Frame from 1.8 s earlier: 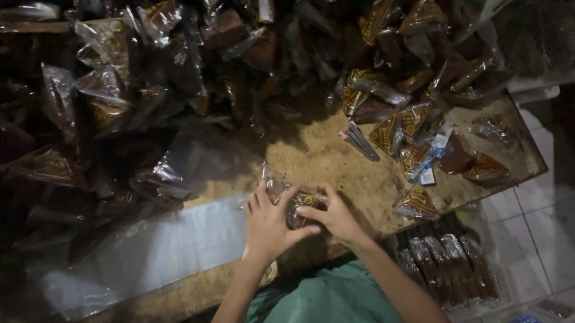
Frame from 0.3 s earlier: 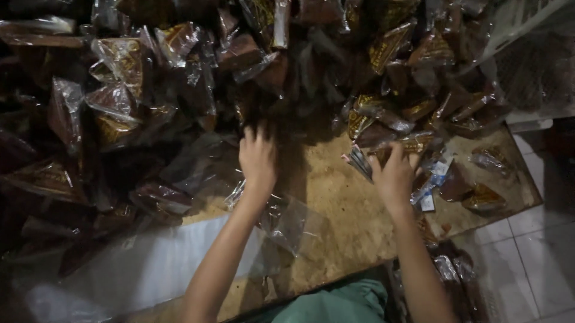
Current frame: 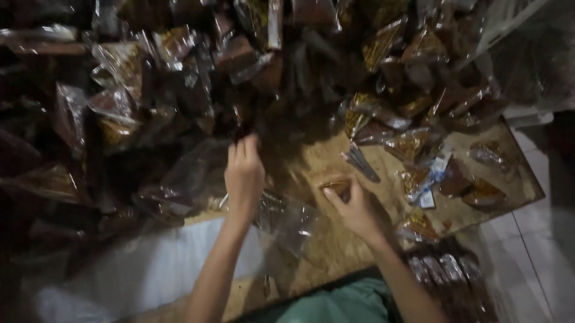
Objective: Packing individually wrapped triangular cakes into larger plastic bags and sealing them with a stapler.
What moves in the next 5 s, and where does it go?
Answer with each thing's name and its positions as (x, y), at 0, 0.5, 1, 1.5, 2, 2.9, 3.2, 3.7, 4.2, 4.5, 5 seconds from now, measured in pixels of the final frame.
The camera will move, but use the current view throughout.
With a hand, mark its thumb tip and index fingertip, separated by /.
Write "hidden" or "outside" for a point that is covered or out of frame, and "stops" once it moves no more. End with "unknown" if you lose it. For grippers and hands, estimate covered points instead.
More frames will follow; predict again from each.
long clear plastic bag of cakes: (279, 218) (272, 206) (278, 212) (271, 218) (280, 221) (272, 215) (269, 210) (261, 209) (257, 202) (258, 198) (259, 195)
wrapped triangular cake with gold label: (337, 189) (342, 199) (305, 222) (292, 226) (288, 230) (284, 223) (280, 215) hidden hidden hidden hidden
wrapped triangular brown cake: hidden hidden hidden hidden hidden (311, 238) (304, 228) (277, 222) (273, 215) (274, 209) (275, 206)
left hand: (252, 155)/(257, 140) (300, 246)/(301, 236) (301, 250)/(301, 244) (311, 247)/(299, 236) (266, 155)/(271, 145) (329, 260)/(316, 228) (304, 244)/(299, 238) (267, 241)/(274, 238) (291, 241)/(290, 227) (291, 231)/(290, 216) (294, 228)/(292, 214)
right hand: (327, 192)/(334, 180) (327, 216)/(351, 180) (313, 226)/(316, 212) (320, 244)/(311, 249) (296, 161)/(298, 131) (322, 249)/(326, 217) (325, 239)/(313, 223) (320, 252)/(315, 250) (379, 141)/(372, 124) (396, 127)/(412, 129) (354, 119)/(394, 126)

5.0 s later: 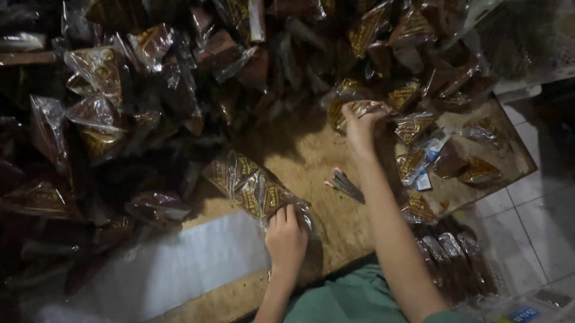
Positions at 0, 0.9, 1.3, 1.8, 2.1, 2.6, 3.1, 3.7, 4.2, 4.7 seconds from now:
small metal stapler with pink tips: (347, 186) (347, 186) (347, 186) (347, 186) (347, 186) (347, 186) (347, 186) (348, 182) (390, 202) (398, 246)
long clear plastic bag of cakes: (255, 190) (261, 190) (281, 212) (331, 226) (362, 237) (349, 262) (362, 246) (351, 234) (354, 235) (358, 235)
wrapped triangular brown cake: (272, 199) (276, 197) (291, 216) hidden hidden hidden hidden hidden hidden hidden
wrapped triangular brown cake: (368, 111) (304, 221) (315, 233) hidden hidden hidden hidden hidden hidden hidden
left hand: (293, 219)/(290, 206) (316, 245)/(313, 243) (344, 264)/(341, 259) (334, 257)/(338, 216) (343, 254)/(342, 222) (358, 295)/(342, 249) (359, 257)/(353, 250) (356, 259)/(349, 229) (351, 239)/(346, 230) (379, 239)/(363, 238)
right hand: (344, 105)/(385, 108) (315, 231)/(317, 209) (318, 246)/(320, 228) (398, 209)/(381, 219) (402, 243)/(398, 223) (363, 261)/(360, 266) (363, 272)/(354, 230) (353, 188)/(348, 194) (387, 166)/(371, 179) (426, 242)/(411, 236)

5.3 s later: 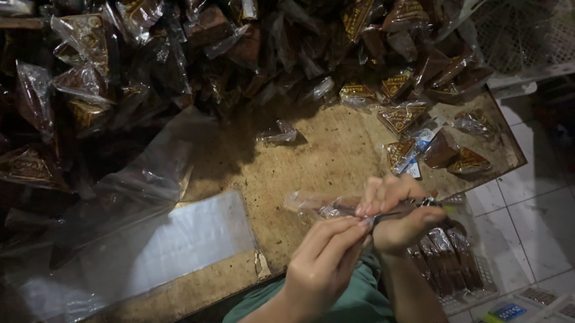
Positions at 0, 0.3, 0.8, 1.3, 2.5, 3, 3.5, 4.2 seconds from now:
small metal stapler with pink tips: (398, 211) (406, 209) (335, 160) (335, 160) (335, 160) (335, 160) (335, 160) hidden
long clear plastic bag of cakes: (331, 208) (329, 211) (362, 232) (421, 288) hidden hidden hidden hidden
long clear plastic bag: hidden hidden hidden hidden (263, 205) (256, 219) (262, 218) (260, 228)
left hand: (363, 238)/(363, 229) (363, 234)/(363, 224) (401, 268)/(402, 268) (206, 165)/(187, 167) (286, 214)/(274, 216) (288, 225)/(279, 232) (283, 212)/(272, 221) (297, 240)/(272, 225)
right hand: (437, 220)/(382, 212) (458, 191)/(395, 201) (376, 220)/(359, 199) (437, 301)/(419, 267) (362, 187)/(370, 168) (339, 72)/(336, 59) unknown

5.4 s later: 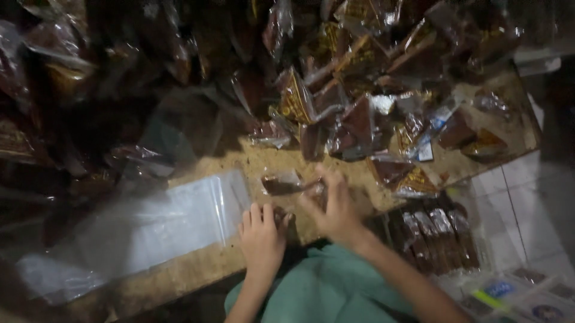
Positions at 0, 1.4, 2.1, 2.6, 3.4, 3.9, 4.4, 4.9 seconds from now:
long clear plastic bag: (252, 208) (255, 195) (263, 199) (252, 192) (243, 170) (245, 187) (240, 162) (259, 189)
wrapped triangular cake with gold label: (281, 183) (266, 204) (274, 200) (257, 190) (232, 175) (239, 194) (232, 168) (246, 194)
wrapped triangular cake with gold label: (315, 192) (293, 197) hidden hidden hidden hidden hidden hidden
wrapped triangular cake with gold label: (311, 141) (311, 141) (311, 164) (309, 171) (261, 173) (268, 191) (267, 189) (267, 186)
wrapped triangular brown cake: hidden hidden hidden (316, 132) (316, 132) (300, 176) (304, 165) (299, 199)
left hand: (282, 211)/(268, 210) (278, 226)/(275, 221) (274, 138)/(271, 116) (297, 205)/(265, 175) (254, 188)/(258, 192) (280, 219)/(280, 212) (265, 194)/(266, 164) (285, 222)/(283, 216)
right hand: (297, 199)/(307, 169) (301, 211)/(288, 184) (299, 180)/(301, 169) (307, 192)/(315, 163) (294, 183)/(298, 171) (287, 178)/(294, 164) (298, 180)/(309, 145) (296, 198)/(292, 185)

